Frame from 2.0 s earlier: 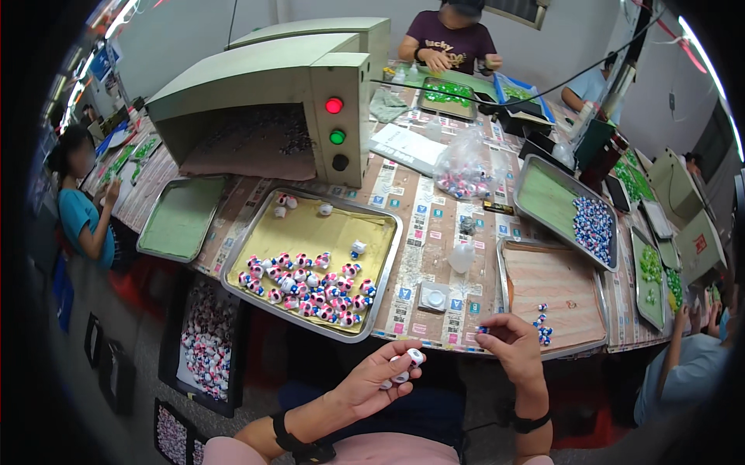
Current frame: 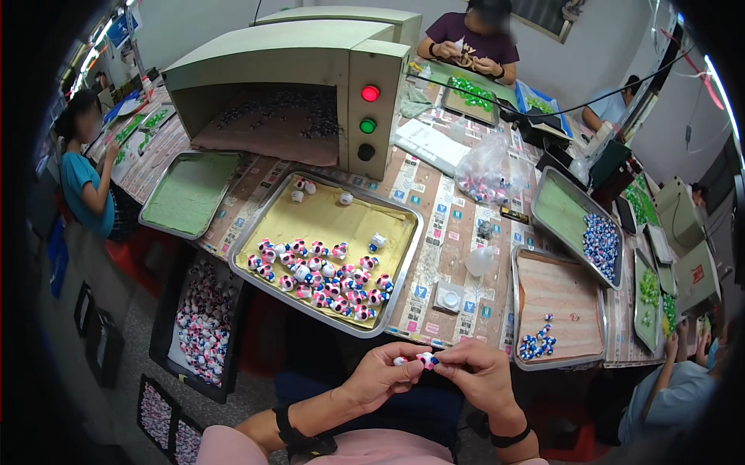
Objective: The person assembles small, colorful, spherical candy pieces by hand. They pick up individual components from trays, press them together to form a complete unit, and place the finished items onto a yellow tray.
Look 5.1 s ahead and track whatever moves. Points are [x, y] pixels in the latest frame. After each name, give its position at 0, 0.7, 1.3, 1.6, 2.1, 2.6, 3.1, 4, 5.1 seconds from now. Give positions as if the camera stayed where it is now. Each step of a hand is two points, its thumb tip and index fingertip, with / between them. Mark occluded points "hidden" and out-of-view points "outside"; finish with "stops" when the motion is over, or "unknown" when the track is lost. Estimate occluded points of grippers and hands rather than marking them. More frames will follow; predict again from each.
white and pink candy head: [426, 360] [349, 269] hidden hidden hidden hidden hidden hidden hidden
small blue candy body: [434, 362] [362, 266] hidden hidden hidden hidden hidden hidden hidden
white and pink candy head: [400, 363] [361, 313] [328, 266] [379, 332] [420, 353] [416, 361] [414, 361] [424, 356] hidden
small blue candy body: hidden hidden hidden hidden hidden [469, 312] [458, 326] [434, 354] hidden
white and pink candy head: hidden hidden hidden [372, 320] [397, 351] [393, 356] [389, 361] [395, 357] hidden
left hand: [419, 365]/[427, 351] [362, 277]/[362, 260] [347, 275]/[350, 263] [382, 339]/[381, 319] [412, 350]/[424, 342] [404, 358]/[419, 349] [404, 361]/[418, 351] [417, 361]/[422, 345] [366, 280]/[368, 263]
right hand: [437, 368]/[438, 355] [470, 351]/[474, 333] [562, 336]/[566, 325] [549, 320]/[551, 312] [544, 321]/[545, 312] [472, 318]/[471, 306] [459, 304]/[459, 296] [435, 362]/[436, 349] [533, 331]/[536, 324]

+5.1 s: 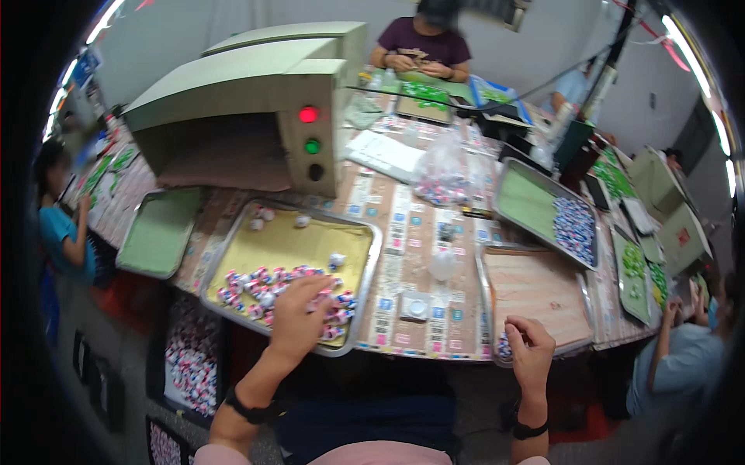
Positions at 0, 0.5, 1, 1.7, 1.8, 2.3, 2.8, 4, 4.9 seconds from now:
white and pink candy head: hidden [353, 358] [384, 364] [383, 374] [384, 376] [387, 368] [390, 375] [328, 322] hidden
small blue candy body: hidden hidden [460, 330] [432, 348] [427, 351] [401, 365] [399, 374] hidden hidden
white and pink candy head: hidden [330, 382] [360, 392] [360, 397] [360, 399] [363, 397] hidden hidden [372, 430]
left hand: [328, 301]/[327, 284] [353, 355]/[369, 339] [373, 360]/[395, 348] [371, 372]/[386, 363] [374, 372]/[390, 362] [378, 371]/[389, 357] [384, 378]/[390, 364] [331, 335]/[328, 312] [369, 420]/[375, 423]
right hand: [509, 327]/[511, 319] [522, 321]/[524, 314] [464, 334]/[463, 323] [426, 309]/[423, 303] [426, 311]/[424, 305] [409, 369]/[405, 354] [401, 380]/[400, 367] [520, 335]/[518, 327] [457, 359]/[455, 346]

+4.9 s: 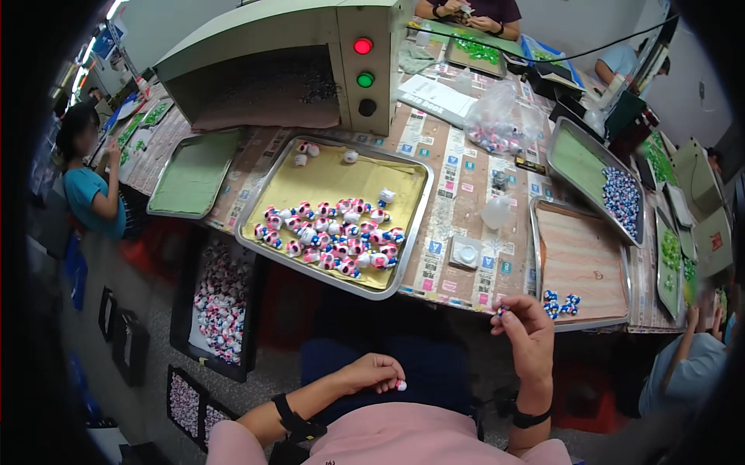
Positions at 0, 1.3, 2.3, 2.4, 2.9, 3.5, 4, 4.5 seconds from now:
white and pink candy head: [400, 385] [429, 322] [438, 309] [436, 309] [436, 318] [325, 186] stops
small blue candy body: [501, 312] [480, 254] [450, 306] [449, 307] [445, 317] [336, 182] [332, 187] [332, 187]
left hand: [400, 374]/[405, 378] [422, 324]/[436, 314] [432, 316]/[439, 300] [432, 316]/[439, 300] [433, 323]/[437, 308] [335, 197]/[332, 188] [310, 167]/[305, 147] [322, 172]/[321, 157]
right hand: [504, 314]/[504, 299] [485, 259]/[484, 248] [458, 313]/[456, 298] [456, 315]/[454, 300] [449, 324]/[449, 311] [451, 311]/[448, 297] [455, 319]/[453, 307] [457, 322]/[455, 310]

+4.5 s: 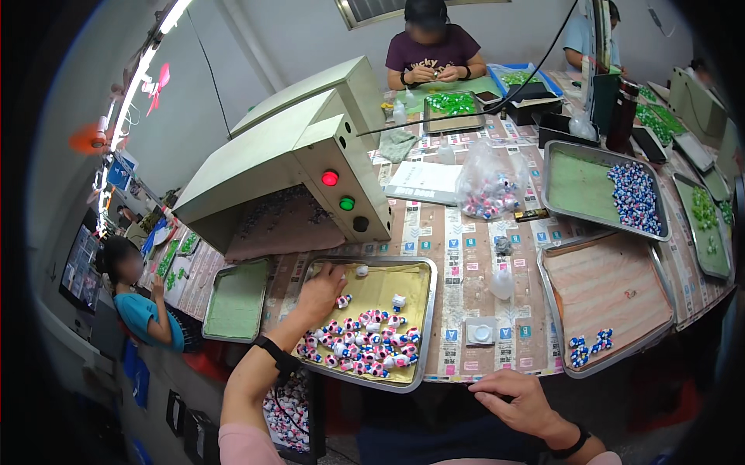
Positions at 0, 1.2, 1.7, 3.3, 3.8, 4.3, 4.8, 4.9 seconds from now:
white and pink candy head: [362, 271] [320, 291] [447, 397] [459, 391] [456, 390] [458, 388] [458, 394] [456, 395]
small blue candy body: hidden hidden [608, 321] hidden [485, 347] [473, 382] [471, 390] [469, 390]
white and pink candy head: hidden [309, 314] [423, 417] [433, 420] [430, 418] [432, 399] stops
left hand: [345, 284]/[341, 271] [305, 280]/[324, 286] [431, 385]/[442, 385] [455, 390]/[466, 377] [450, 390]/[457, 379] [461, 396]/[461, 379] [464, 402]/[461, 384] [463, 403]/[459, 385]
right hand: [480, 397]/[476, 388] [618, 337]/[618, 327] [608, 329]/[607, 317] [496, 332]/[491, 326] [491, 353]/[489, 343] [476, 389]/[475, 375] [472, 396]/[470, 384] [471, 396]/[469, 385]

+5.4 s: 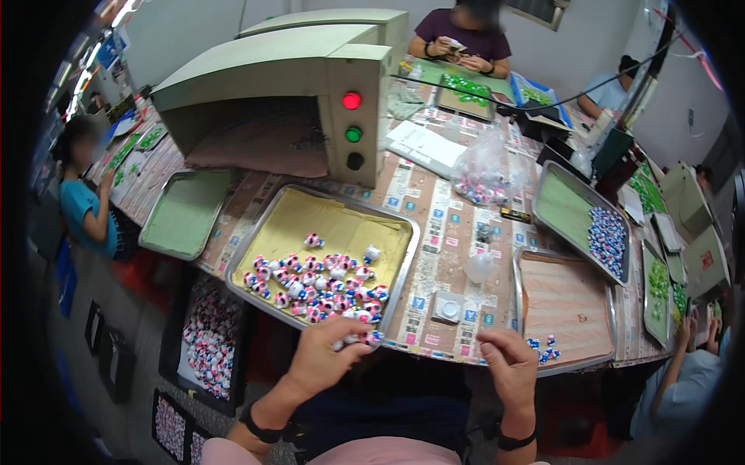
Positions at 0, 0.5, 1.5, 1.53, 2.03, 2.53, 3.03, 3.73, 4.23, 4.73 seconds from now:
white and pink candy head: [350, 338] [341, 329] [410, 367] [410, 366] [399, 372] [407, 368] [416, 365] [414, 376] [360, 332] hidden
small blue candy body: hidden hidden [475, 331] [475, 328] [461, 339] [446, 351] [429, 363] [423, 374] [369, 335] hidden
white and pink candy head: [338, 344] [321, 341] [361, 370] [362, 371] [381, 383] [381, 374] [385, 373] [383, 378] [357, 364] [330, 346]
left hand: [369, 349]/[368, 332] [348, 336]/[356, 315] [398, 365]/[414, 355] [396, 365]/[412, 355] [390, 361]/[408, 359] [397, 367]/[415, 355] [410, 371]/[418, 354] [413, 380]/[418, 364] [360, 341]/[361, 322] [351, 344]/[355, 334]
right hand: [482, 349]/[482, 336] [541, 348]/[543, 337] [477, 338]/[471, 322] [475, 336]/[470, 320] [460, 309]/[457, 301] [458, 310]/[457, 303] [434, 369]/[434, 354] [428, 380]/[425, 367] [552, 336]/[553, 328] [535, 342]/[536, 333]

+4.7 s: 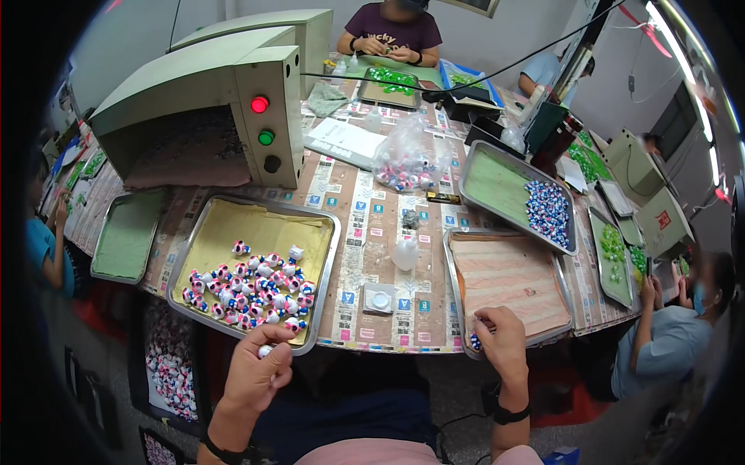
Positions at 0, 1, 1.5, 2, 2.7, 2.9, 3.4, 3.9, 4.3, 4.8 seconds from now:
white and pink candy head: [265, 351] [342, 370] [341, 368] [350, 359] [355, 369] [356, 370] [296, 343] hidden hidden hidden
small blue candy body: hidden [396, 305] [387, 318] [376, 333] [365, 369] [365, 369] [308, 343] hidden hidden hidden
white and pink candy head: hidden [324, 406] [322, 403] [328, 396] hidden hidden hidden hidden [310, 365] [324, 377]
small blue candy body: hidden hidden hidden hidden hidden hidden hidden hidden [434, 318] [393, 295]
left hand: [285, 346]/[288, 336] [339, 373]/[357, 354] [332, 368]/[350, 355] [340, 365]/[351, 347] [353, 375]/[358, 355] [355, 377]/[358, 358] [305, 353]/[301, 338] [271, 330]/[277, 330] [310, 365]/[314, 348] [311, 367]/[333, 362]
right hand: [482, 322]/[482, 313] [402, 311]/[399, 298] [395, 301]/[392, 294] [383, 337]/[381, 326] [369, 375]/[367, 364] [370, 376]/[367, 365] [469, 326]/[470, 312] [497, 313]/[500, 302] [432, 322]/[432, 310] [396, 298]/[395, 289]

